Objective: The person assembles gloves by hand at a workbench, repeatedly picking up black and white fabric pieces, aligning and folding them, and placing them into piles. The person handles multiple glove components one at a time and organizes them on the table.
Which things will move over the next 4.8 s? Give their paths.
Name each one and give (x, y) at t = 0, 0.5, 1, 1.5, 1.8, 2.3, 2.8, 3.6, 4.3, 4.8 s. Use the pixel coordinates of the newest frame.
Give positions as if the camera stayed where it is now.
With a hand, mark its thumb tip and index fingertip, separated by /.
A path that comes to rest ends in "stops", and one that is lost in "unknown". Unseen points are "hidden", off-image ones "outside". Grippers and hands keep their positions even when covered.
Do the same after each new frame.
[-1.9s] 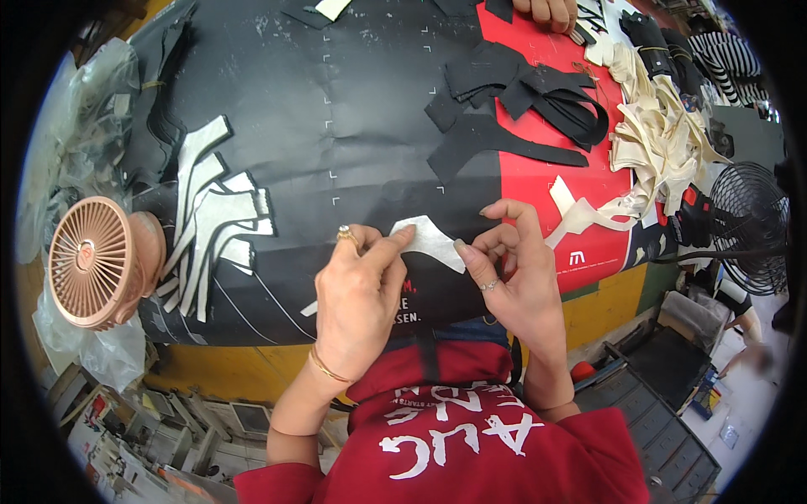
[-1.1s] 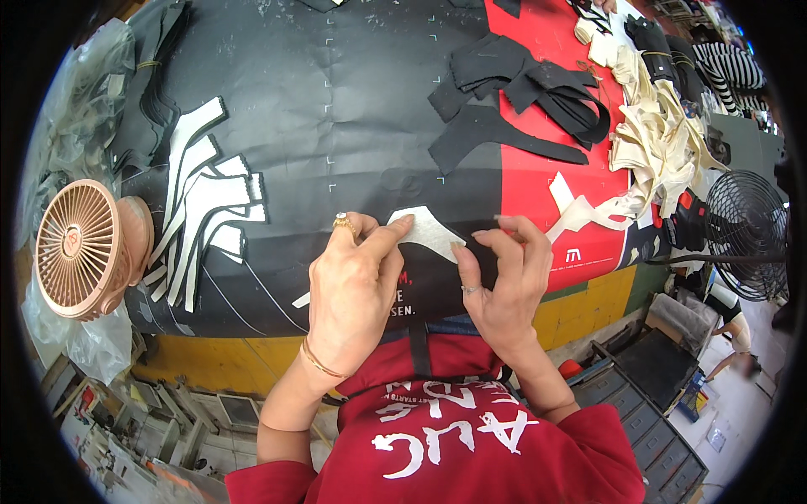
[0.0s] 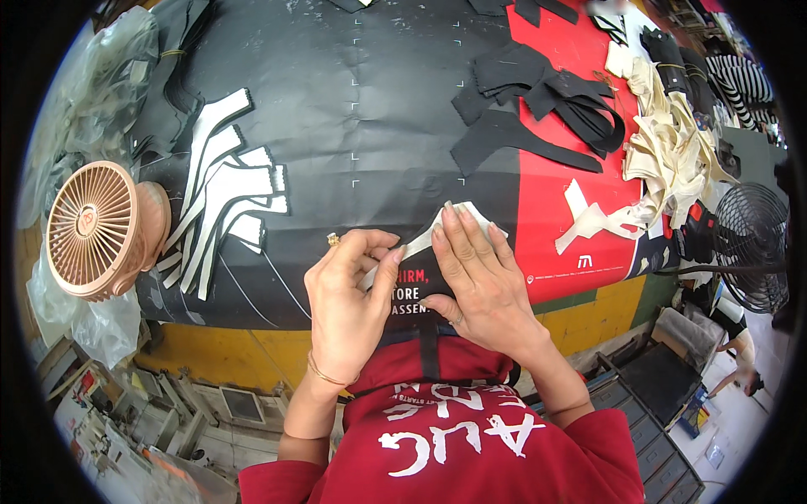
white Y-shaped fabric piece with black backing: (439, 229) (439, 228) (436, 230) (437, 232) (435, 232) (432, 235) (437, 232) (439, 228) (429, 273) (244, 189)
left hand: (394, 256)/(389, 241) (397, 251)/(389, 238) (345, 271)/(336, 255) (349, 273)/(340, 254) (343, 277)/(328, 256) (331, 283)/(319, 270) (329, 281)/(303, 287) (316, 309)/(312, 282) (404, 299)/(386, 271) (231, 256)/(202, 242)
right hand: (423, 300)/(432, 227) (410, 307)/(413, 238) (408, 308)/(399, 245) (405, 311)/(404, 244) (369, 330)/(362, 265) unknown

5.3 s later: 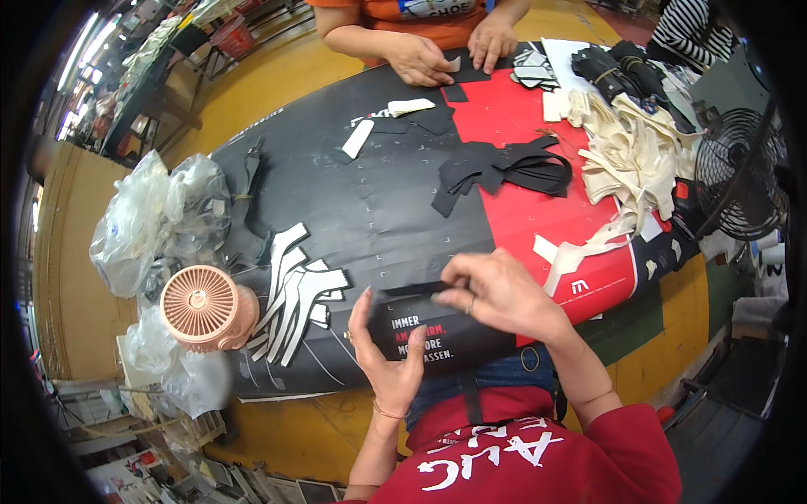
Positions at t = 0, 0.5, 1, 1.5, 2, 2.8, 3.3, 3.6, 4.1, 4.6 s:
black Y-shaped fabric piece: (401, 297) (420, 305) (457, 266) (478, 183) (481, 193) (432, 203) stops
bunch of black fabric pieces: (499, 165) (499, 165) (499, 166) (500, 163) (499, 164) (573, 155) (476, 167) (472, 170) (445, 178) (459, 175)
left hand: (420, 325)/(368, 295) (399, 308)/(396, 303) (455, 270)/(450, 260) (473, 182)/(468, 180) (468, 189)/(463, 185) (471, 205)/(444, 166) (416, 250)/(398, 226) (419, 270)/(407, 248) stops
right hand: (446, 298)/(454, 280) (462, 323)/(460, 306) (523, 173)/(526, 148) (521, 170)/(526, 155) (534, 151)/(536, 138) (573, 185)/(566, 184) (494, 198)/(493, 166) (500, 184)/(500, 147) (461, 190)/(456, 156) (539, 205)/(545, 190)

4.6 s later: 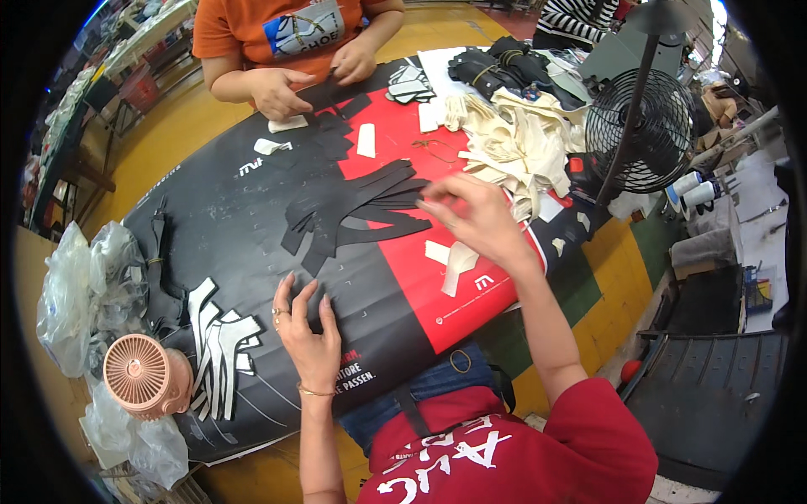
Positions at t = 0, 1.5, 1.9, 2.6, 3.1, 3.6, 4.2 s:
black Y-shaped fabric piece: (328, 237) (328, 237) (337, 233) (346, 307) (357, 315) (368, 304) (359, 304)
white Y-shaped fabric piece: (462, 257) (611, 258) (447, 321) (444, 275) (434, 311) (350, 322) (343, 318)
left hand: (323, 300)/(312, 283) (357, 268)/(347, 243) (326, 241)/(312, 240) (314, 332)/(306, 331) (401, 348)/(353, 317) (366, 376)/(340, 355) (370, 374)/(348, 355)
right hand: (424, 215)/(429, 198) (608, 269)/(601, 251) (441, 325)/(442, 316) (445, 273)/(446, 265) (441, 314)/(431, 298) (357, 320)/(361, 312) (344, 315)/(352, 309)

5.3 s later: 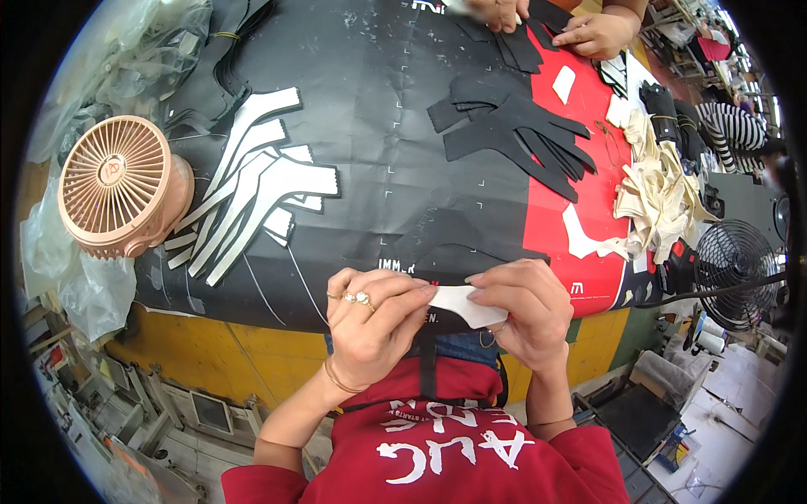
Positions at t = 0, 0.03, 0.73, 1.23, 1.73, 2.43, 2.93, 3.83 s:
white Y-shaped fabric piece: (472, 304) (472, 301) (446, 234) (442, 234) (442, 234) (444, 232) (440, 227) (456, 232)
left hand: (420, 301)/(423, 287) (422, 301)/(425, 285) (396, 288)/(402, 266) (392, 290)/(403, 267) (393, 287)/(405, 260) (390, 289)/(407, 255) (387, 290)/(404, 257) (442, 300)/(445, 229)
right hand: (470, 307)/(472, 291) (469, 303)/(472, 287) (435, 234)/(443, 233) (434, 233)/(442, 233) (434, 232)/(442, 232) (438, 231)/(456, 226) (445, 221)/(463, 226) (495, 247)/(510, 221)

